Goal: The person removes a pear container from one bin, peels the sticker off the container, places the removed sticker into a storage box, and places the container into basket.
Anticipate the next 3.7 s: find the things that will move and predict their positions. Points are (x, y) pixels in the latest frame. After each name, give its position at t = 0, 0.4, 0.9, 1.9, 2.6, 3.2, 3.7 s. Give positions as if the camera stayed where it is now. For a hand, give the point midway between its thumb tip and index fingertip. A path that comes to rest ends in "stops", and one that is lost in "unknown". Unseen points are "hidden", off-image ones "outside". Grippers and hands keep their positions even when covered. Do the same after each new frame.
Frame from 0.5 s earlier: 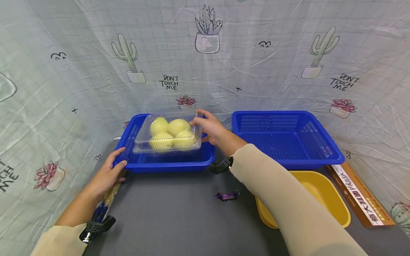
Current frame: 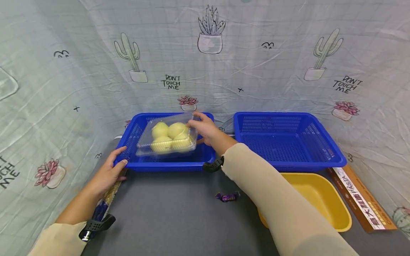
clear plastic container of pears: (168, 136) (167, 137) (163, 136) stops
right hand: (188, 119) (186, 118) (185, 123) (183, 129) (185, 132) (187, 128) (188, 127)

